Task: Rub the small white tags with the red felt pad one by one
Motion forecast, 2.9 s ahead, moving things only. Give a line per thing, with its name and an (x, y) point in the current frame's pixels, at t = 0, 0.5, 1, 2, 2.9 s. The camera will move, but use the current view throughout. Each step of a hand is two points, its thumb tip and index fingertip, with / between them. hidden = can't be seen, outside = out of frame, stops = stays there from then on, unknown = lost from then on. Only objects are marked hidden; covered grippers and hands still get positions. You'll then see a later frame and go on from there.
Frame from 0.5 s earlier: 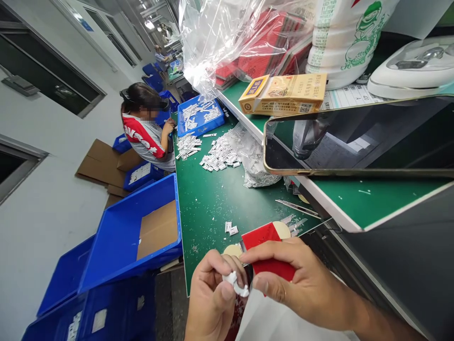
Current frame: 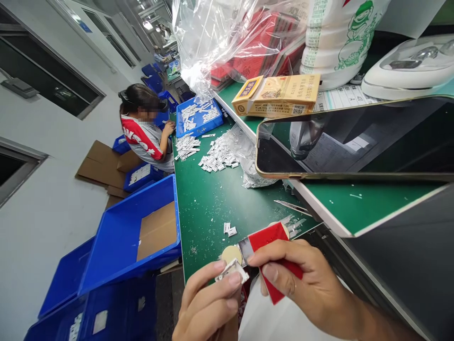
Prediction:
red felt pad: (277, 260) (267, 249) (259, 257) (305, 240) (264, 241)
small white tag: (233, 274) (241, 278) (242, 275) hidden hidden
small white tag: (232, 231) (232, 231) (232, 231) (232, 232) (245, 248)
right hand: (263, 272)/(245, 273) (251, 279)/(238, 265) (246, 273)/(237, 280) (293, 237)/(285, 238) (260, 238)/(250, 229)

